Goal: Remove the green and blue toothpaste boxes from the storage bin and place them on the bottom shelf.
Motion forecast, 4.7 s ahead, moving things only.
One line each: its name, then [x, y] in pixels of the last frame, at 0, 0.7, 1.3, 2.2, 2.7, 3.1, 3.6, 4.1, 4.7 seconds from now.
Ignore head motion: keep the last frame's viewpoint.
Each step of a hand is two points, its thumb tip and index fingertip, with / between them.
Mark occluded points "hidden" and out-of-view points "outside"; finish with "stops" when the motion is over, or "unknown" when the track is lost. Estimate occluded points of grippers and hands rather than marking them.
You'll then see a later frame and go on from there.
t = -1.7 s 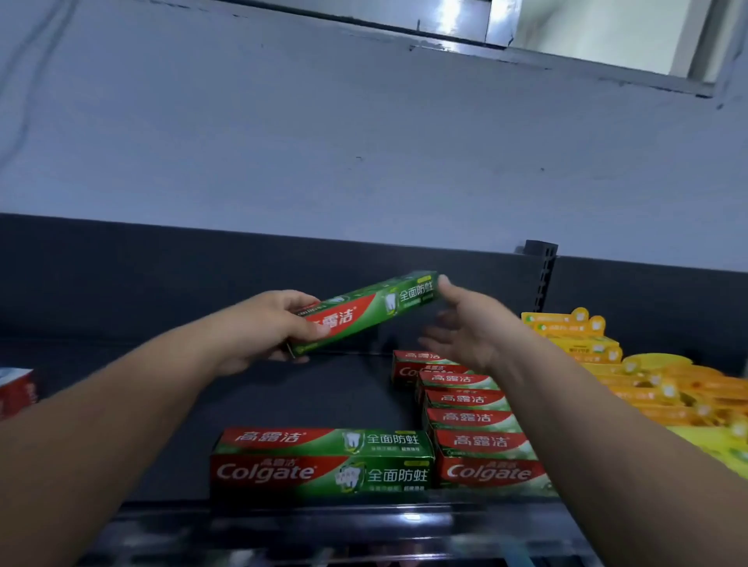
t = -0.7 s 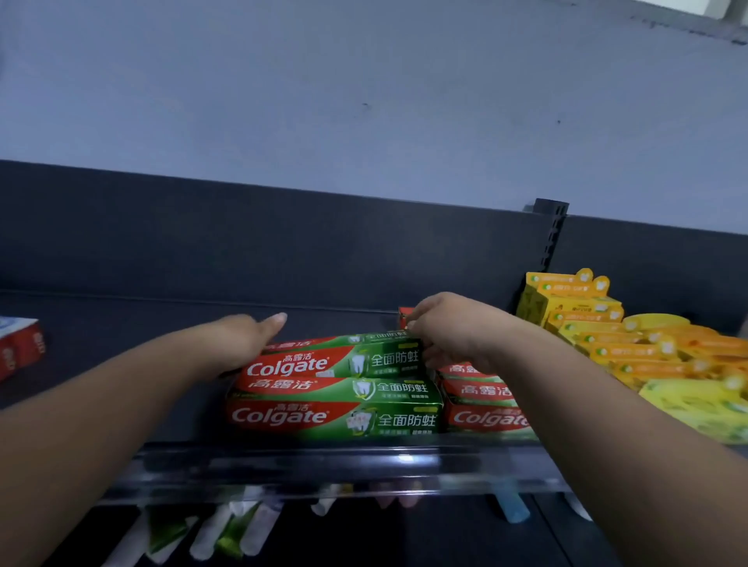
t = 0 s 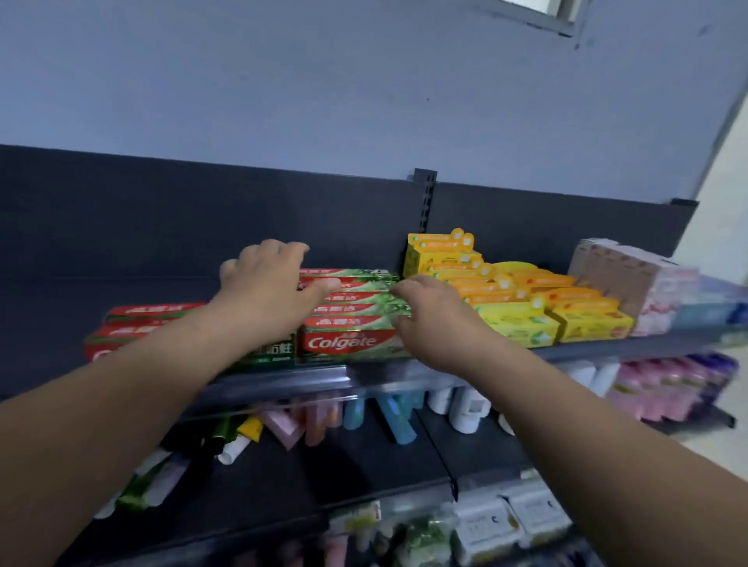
blue toothpaste box: hidden outside outside outside outside outside outside [740, 538] outside
left hand: [337, 274]/[305, 240] outside/[707, 414] outside outside/[724, 488] outside outside outside [732, 517]/[716, 503] [739, 476]/[725, 447]
right hand: [394, 310]/[392, 280] outside outside outside outside outside outside outside outside/[738, 436]

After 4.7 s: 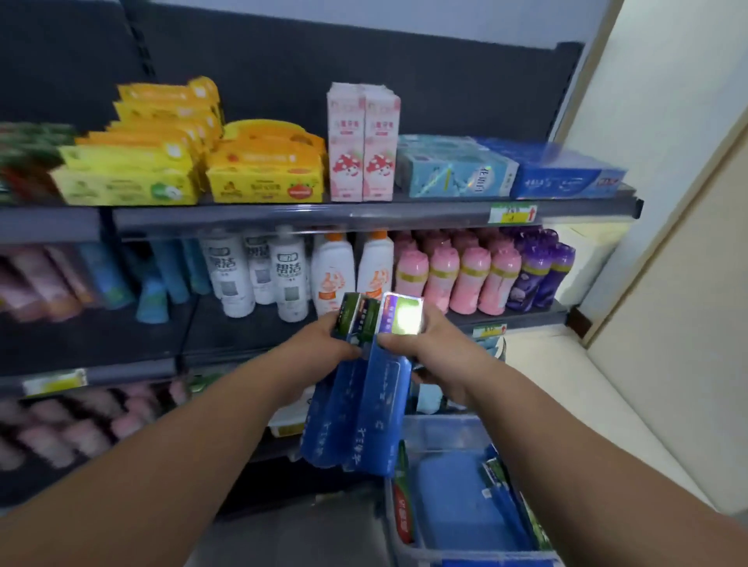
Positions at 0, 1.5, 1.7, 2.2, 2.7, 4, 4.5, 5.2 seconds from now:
blue toothpaste box: [335, 386] outside outside outside outside outside hidden hidden
blue toothpaste box: [386, 383] outside outside outside outside outside hidden hidden
left hand: [367, 351]/[367, 322] outside outside outside outside outside outside [364, 375]/[394, 331]
right hand: [379, 337]/[393, 312] outside outside outside outside outside [10, 275]/[50, 209] [433, 442]/[478, 394]

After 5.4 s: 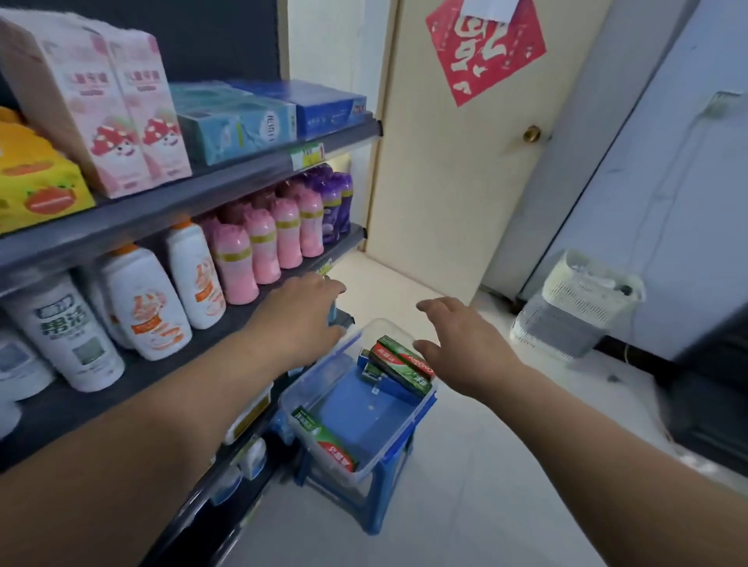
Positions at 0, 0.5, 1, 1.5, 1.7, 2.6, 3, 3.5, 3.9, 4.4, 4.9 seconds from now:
light green Colgate toothpaste box: [400, 367] [400, 367] [400, 367] [400, 367] [400, 367] [391, 389] [389, 363] [368, 330] [308, 343] outside hidden
green Colgate toothpaste box: [408, 357] [408, 357] [408, 357] [408, 357] [401, 351] [396, 365] [391, 337] [371, 296] [323, 286] outside hidden
left hand: [347, 325]/[344, 284] [369, 318]/[362, 296] [395, 330]/[382, 310] [384, 351]/[382, 333] [381, 362]/[384, 342] [361, 369]/[366, 360] [357, 340]/[361, 326] [336, 315]/[334, 288] [256, 342]/[251, 301] outside unknown
right hand: [414, 335]/[417, 296] [417, 322]/[421, 299] [433, 338]/[432, 325] [417, 359]/[413, 348] [416, 375]/[413, 352] [407, 365]/[410, 355] [406, 335]/[401, 329] [396, 294]/[383, 285] [358, 283]/[338, 275] outside unknown

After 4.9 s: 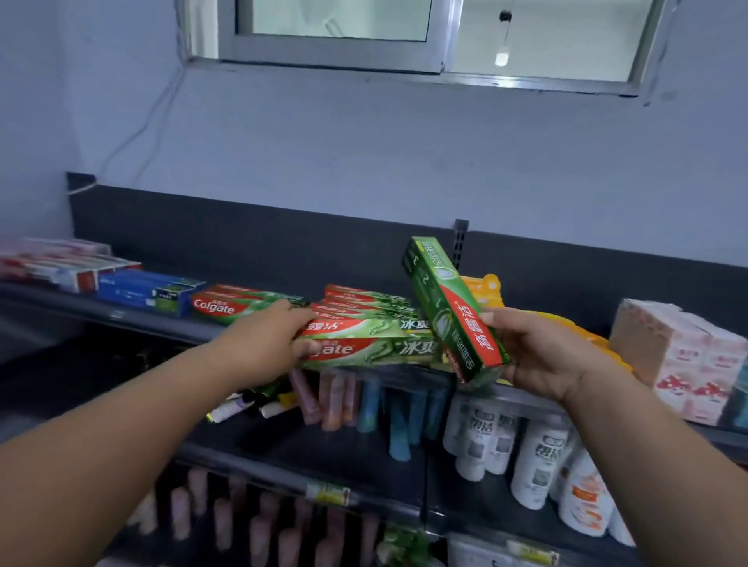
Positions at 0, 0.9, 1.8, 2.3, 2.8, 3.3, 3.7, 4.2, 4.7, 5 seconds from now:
light green Colgate toothpaste box: [368, 343] [361, 259] [381, 295] [381, 295] [381, 295] [381, 295] [381, 295] [381, 295] hidden hidden
green Colgate toothpaste box: [456, 311] [430, 270] [410, 246] [329, 245] [301, 264] [297, 300] [297, 300] [297, 300] hidden hidden
left hand: [321, 339]/[319, 310] [335, 251]/[332, 235] [417, 236]/[414, 245] [309, 249]/[321, 238] [280, 256]/[295, 246] [274, 288]/[293, 283] [323, 269]/[332, 254] [447, 347]/[468, 300] outside outside
right hand: [477, 323]/[460, 323] [433, 264]/[427, 268] [396, 251]/[407, 242] [363, 242]/[367, 218] [333, 259]/[332, 251] [331, 269]/[337, 262] [352, 281]/[366, 262] [506, 374]/[525, 337] outside outside

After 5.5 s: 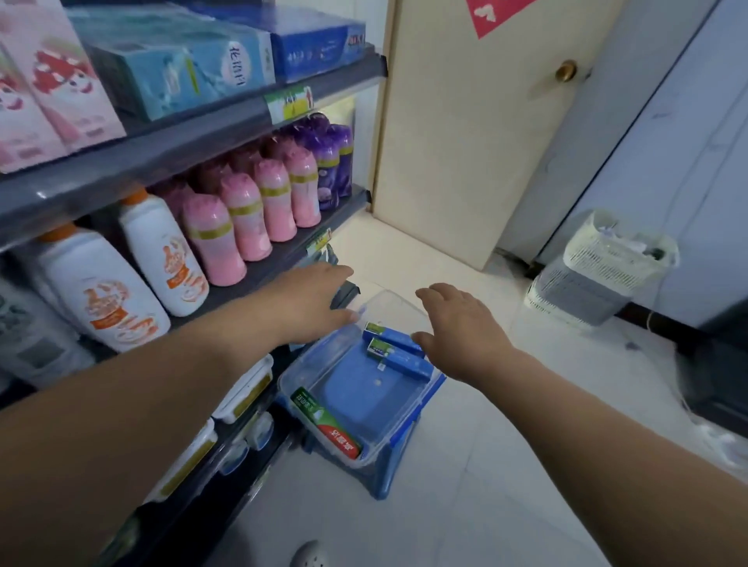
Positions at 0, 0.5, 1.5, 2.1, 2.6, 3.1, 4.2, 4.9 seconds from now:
green Colgate toothpaste box: [326, 423] [326, 423] [349, 393] [351, 377] [362, 376] [358, 328] outside hidden
blue toothpaste box: hidden [343, 395] [343, 395] [352, 385] [359, 378] [357, 348] outside hidden
left hand: [359, 313]/[350, 264] [350, 329]/[330, 322] [355, 400]/[343, 398] [352, 405]/[344, 410] [362, 398]/[358, 395] [352, 372]/[349, 366] outside unknown
right hand: [412, 330]/[418, 290] [371, 339]/[377, 318] [376, 377]/[371, 366] [380, 394]/[374, 375] [380, 393]/[380, 384] [391, 345]/[379, 342] outside unknown

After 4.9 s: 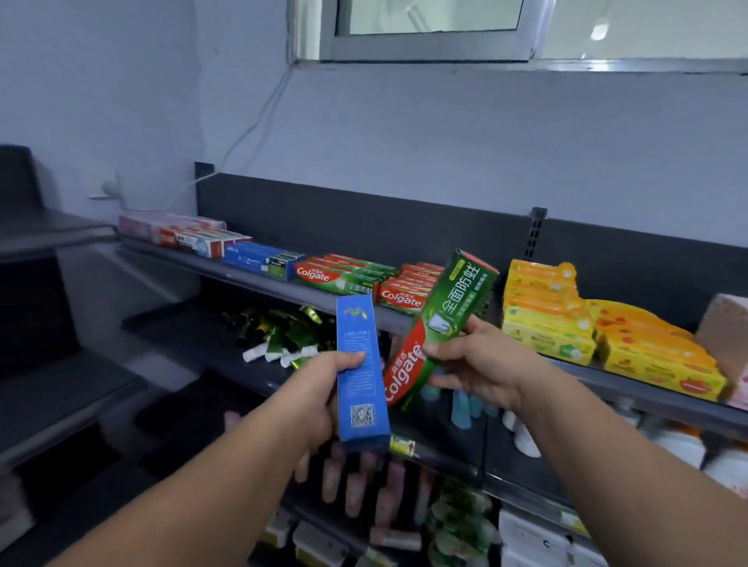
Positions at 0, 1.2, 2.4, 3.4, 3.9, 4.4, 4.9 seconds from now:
green Colgate toothpaste box: [439, 329] [375, 241] [363, 267] stops
blue toothpaste box: [361, 372] [327, 209] [319, 199] [291, 232] [289, 248] [289, 248] hidden
left hand: [365, 360]/[372, 366] [331, 205]/[331, 208] [310, 205]/[317, 194] [278, 239]/[287, 232] [297, 240]/[303, 232] [383, 264]/[392, 239] [518, 347]/[538, 303]
right hand: [422, 355]/[424, 329] [401, 215]/[399, 221] [349, 194]/[346, 205] [310, 234]/[316, 225] [320, 245]/[325, 241] [404, 281]/[418, 261] [548, 372]/[578, 342]

